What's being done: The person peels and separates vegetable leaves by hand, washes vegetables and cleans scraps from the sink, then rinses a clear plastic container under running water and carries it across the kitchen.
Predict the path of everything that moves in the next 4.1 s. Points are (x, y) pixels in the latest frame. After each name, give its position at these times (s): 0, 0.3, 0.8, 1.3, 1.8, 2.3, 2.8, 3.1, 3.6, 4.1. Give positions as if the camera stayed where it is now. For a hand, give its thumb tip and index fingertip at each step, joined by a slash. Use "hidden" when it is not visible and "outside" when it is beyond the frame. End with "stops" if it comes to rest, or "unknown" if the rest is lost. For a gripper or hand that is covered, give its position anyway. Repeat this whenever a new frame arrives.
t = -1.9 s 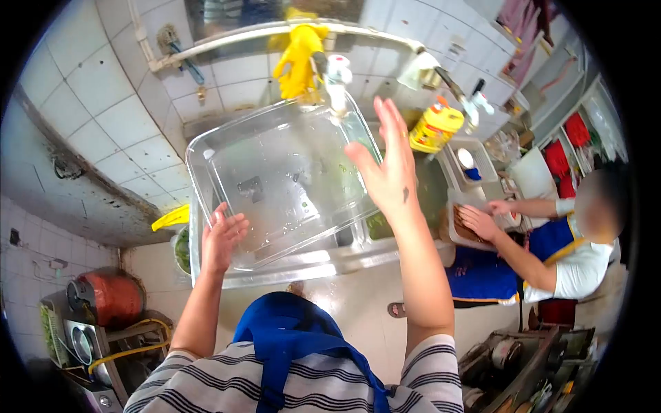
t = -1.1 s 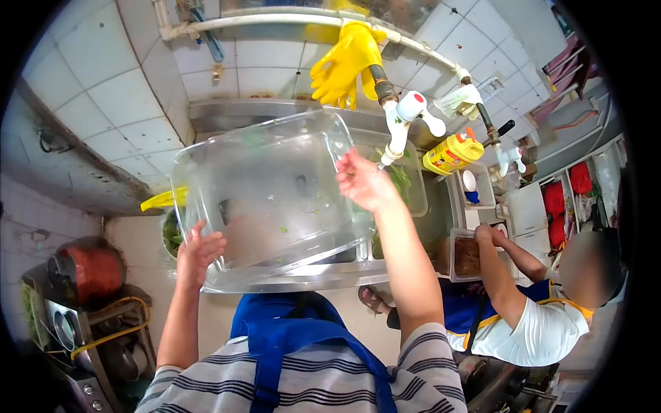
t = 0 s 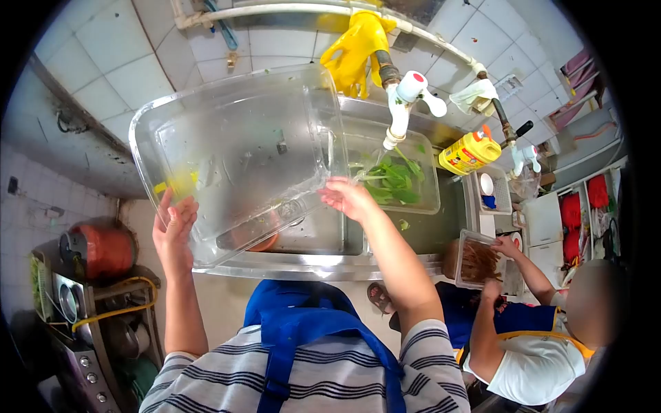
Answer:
large clear plastic container: (243, 160) (263, 160) (302, 152) (346, 156) (319, 207) (314, 225) (372, 212) (371, 209) (236, 144) (226, 135)
left hand: (171, 206)/(172, 192) (187, 208)/(193, 192) (315, 209)/(315, 185) (292, 207)/(290, 201) (354, 194)/(366, 169) (370, 185)/(376, 164) (309, 182)/(305, 168) (297, 204)/(304, 202) (152, 159)/(149, 141) (163, 181)/(146, 156)
right hand: (330, 184)/(328, 180) (353, 175)/(351, 168) (383, 186)/(384, 175) (408, 214)/(413, 202) (389, 266)/(389, 250) (387, 283)/(382, 266) (433, 278)/(431, 265) (444, 263)/(442, 251) (332, 195)/(330, 187) (325, 177)/(326, 174)

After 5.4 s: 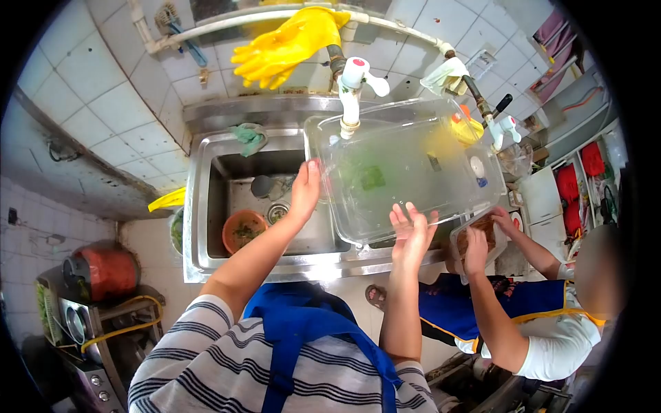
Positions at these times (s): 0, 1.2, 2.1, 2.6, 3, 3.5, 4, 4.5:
large clear plastic container: (405, 167) (364, 154) (295, 221) (282, 225) (270, 207) (293, 189) (274, 172) (175, 161)
white faucet handle with red cap: (359, 73) (359, 73) (359, 73) (359, 73) (359, 73) (359, 73) (347, 68) (335, 62)
left hand: (317, 165)/(320, 165) (285, 182)/(285, 174) (309, 158)/(316, 133) (238, 155)/(249, 154) (197, 178)/(207, 177) (223, 201)/(229, 194) (197, 203)/(201, 196) (130, 191)/(119, 176)
right hand: (414, 212)/(433, 210) (398, 184)/(412, 179) (354, 215)/(351, 208) (335, 192)/(320, 191) (337, 139)/(329, 138) (342, 120)/(336, 119) (337, 21)/(344, 16) (331, 54)/(319, 63)

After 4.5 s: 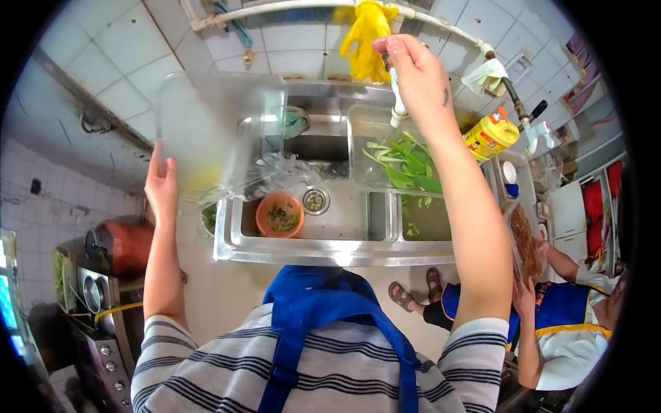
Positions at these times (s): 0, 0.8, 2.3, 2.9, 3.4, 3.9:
large clear plastic container: (219, 134) (262, 148) (259, 224) outside outside outside
left hand: (169, 159)/(158, 145) (177, 186)/(190, 156) (180, 217)/(187, 208) outside outside outside/(475, 402)
right hand: (390, 41)/(377, 48) (390, 47)/(379, 50) (368, 306)/(380, 293) outside outside outside

